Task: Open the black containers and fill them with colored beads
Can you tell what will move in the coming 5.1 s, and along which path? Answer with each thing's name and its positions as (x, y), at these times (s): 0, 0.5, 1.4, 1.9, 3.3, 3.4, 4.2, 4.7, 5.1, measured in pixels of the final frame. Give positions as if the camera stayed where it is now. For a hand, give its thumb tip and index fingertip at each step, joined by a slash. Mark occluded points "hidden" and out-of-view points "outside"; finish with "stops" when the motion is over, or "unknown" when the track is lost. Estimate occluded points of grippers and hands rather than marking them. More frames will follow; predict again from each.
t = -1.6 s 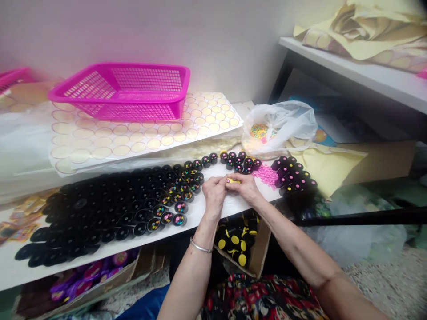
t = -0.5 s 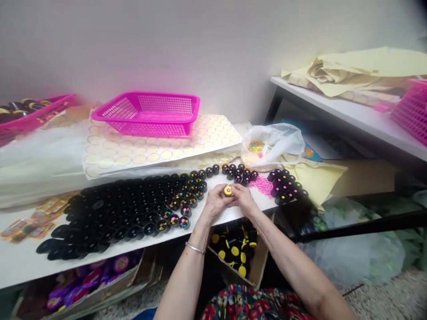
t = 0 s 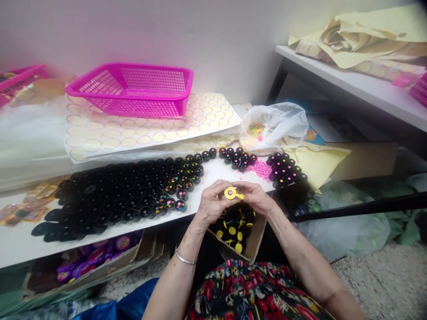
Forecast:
black round container: (230, 196) (236, 208) (230, 217) (228, 218) hidden hidden hidden hidden hidden
yellow sticker label: (232, 193) (238, 205) (232, 214) (230, 216) hidden hidden hidden hidden hidden
left hand: (238, 200)/(235, 190) (241, 209)/(243, 208) (234, 217)/(238, 214) (228, 218)/(233, 215) (217, 176)/(219, 175) (217, 176)/(218, 174) (226, 185)/(228, 190) (224, 181)/(227, 188) (226, 174)/(222, 176)
right hand: (243, 199)/(234, 186) (236, 213)/(231, 194) (228, 220)/(223, 210) (222, 222)/(223, 215) (226, 146)/(224, 148) (227, 145)/(226, 147) (231, 187)/(230, 191) (231, 192)/(229, 183) (231, 193)/(228, 190)

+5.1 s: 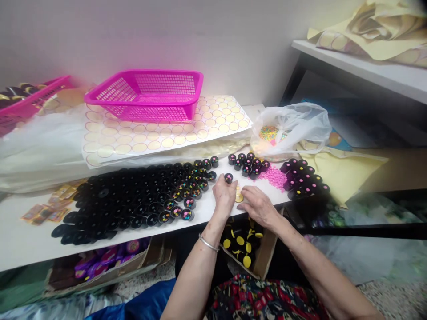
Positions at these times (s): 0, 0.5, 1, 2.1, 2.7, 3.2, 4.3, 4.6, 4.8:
black round container: (228, 179) (225, 185) (230, 191) (233, 192) (235, 196) (233, 197) (253, 232) (251, 228) (246, 225)
yellow sticker label: (239, 196) (237, 198) (233, 188) (236, 188) (236, 193) (233, 193) (253, 227) (252, 223) (247, 221)
left hand: (237, 181)/(232, 183) (232, 188)/(228, 188) (233, 195)/(233, 196) (233, 185)/(235, 188) (231, 184)/(234, 189) (241, 200)/(238, 194) (256, 234)/(261, 231) (250, 232)/(259, 227) (245, 229)/(251, 230)
right hand: (242, 203)/(239, 199) (243, 201)/(238, 202) (234, 191)/(234, 190) (240, 185)/(242, 193) (233, 180)/(234, 189) (236, 185)/(234, 197) (259, 242)/(243, 217) (250, 240)/(242, 219) (244, 233)/(237, 219)

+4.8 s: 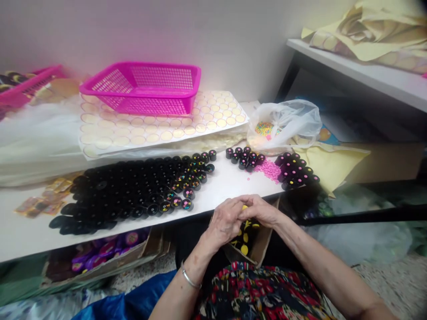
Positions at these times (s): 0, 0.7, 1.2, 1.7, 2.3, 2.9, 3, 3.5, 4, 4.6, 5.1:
black round container: (243, 211) (240, 222) hidden hidden hidden hidden hidden hidden hidden hidden hidden
yellow sticker label: (244, 208) (240, 220) hidden hidden hidden hidden hidden hidden hidden hidden hidden
black round container: (209, 168) (211, 166) (230, 182) stops
left hand: (242, 215)/(248, 216) (211, 171)/(212, 169) (231, 187)/(232, 183) (237, 190)/(234, 183) (237, 192)/(232, 182) (237, 191)/(233, 183) stops
right hand: (241, 218)/(234, 207) (236, 226)/(234, 214) (246, 203)/(244, 205) (248, 183)/(245, 185) (244, 184)/(243, 187) (244, 184)/(244, 186) (245, 183)/(245, 186) (240, 182)/(238, 186) (234, 183)/(234, 188) (233, 185)/(232, 188) (246, 169)/(245, 170)

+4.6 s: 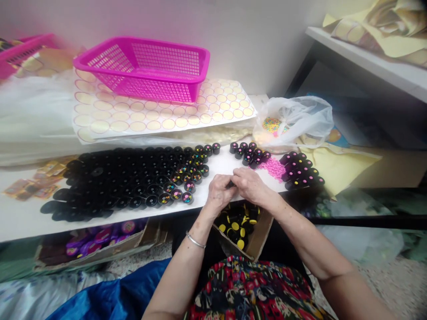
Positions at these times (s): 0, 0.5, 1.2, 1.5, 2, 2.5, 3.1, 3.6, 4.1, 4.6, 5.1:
small pink cylinder: (275, 134) (275, 134) (274, 131) (273, 130) (263, 146) (247, 170) (246, 174) (245, 177) (241, 177) stops
left hand: (237, 187)/(237, 184) (238, 187)/(236, 183) (235, 186)/(233, 178) (233, 185)/(232, 177) (234, 185)/(233, 177) (237, 185)/(235, 178) (236, 185)/(236, 180) (236, 186)/(234, 179) (235, 185)/(232, 176) stops
right hand: (236, 181)/(234, 185) (252, 166)/(250, 167) (269, 132)/(269, 129) (275, 134)/(273, 135) unknown

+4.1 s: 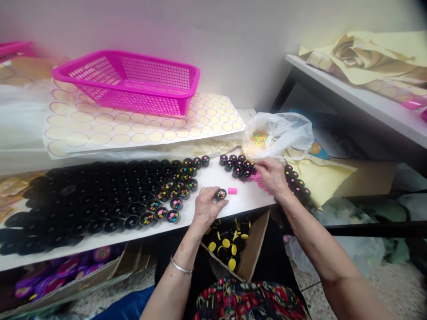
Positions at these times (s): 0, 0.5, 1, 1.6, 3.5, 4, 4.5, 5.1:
right hand: (257, 166)/(255, 169) (248, 158)/(246, 162) (250, 148)/(244, 149) (244, 152)/(240, 154) (245, 144)/(240, 146) unknown

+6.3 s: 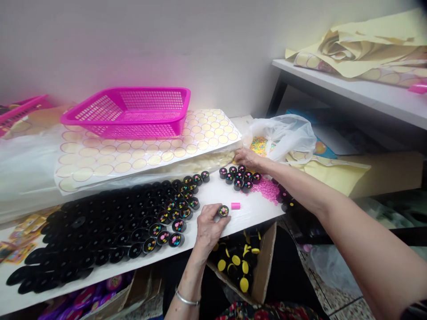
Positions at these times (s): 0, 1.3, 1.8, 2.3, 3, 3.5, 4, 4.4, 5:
black round container: (223, 212) (223, 217) (222, 217) (224, 217) (223, 221) (224, 219) (220, 215) (217, 215) (221, 228)
yellow sticker label: hidden (235, 254) (226, 212) (225, 212) (224, 216) (225, 216) (222, 213) (220, 211) (221, 224)
left hand: (227, 217)/(224, 206) (232, 242)/(233, 246) (217, 211)/(221, 216) (222, 209)/(226, 211) (221, 207)/(223, 210) (220, 207)/(222, 213) (219, 220)/(215, 206) (225, 217)/(223, 209) (226, 226)/(226, 223)
right hand: (237, 162)/(236, 165) (233, 248)/(232, 241) (226, 219)/(225, 214) (224, 216)/(225, 218) (222, 207)/(219, 210) (221, 207)/(221, 203) (234, 218)/(235, 211) (228, 224)/(225, 214) (225, 230)/(226, 223)

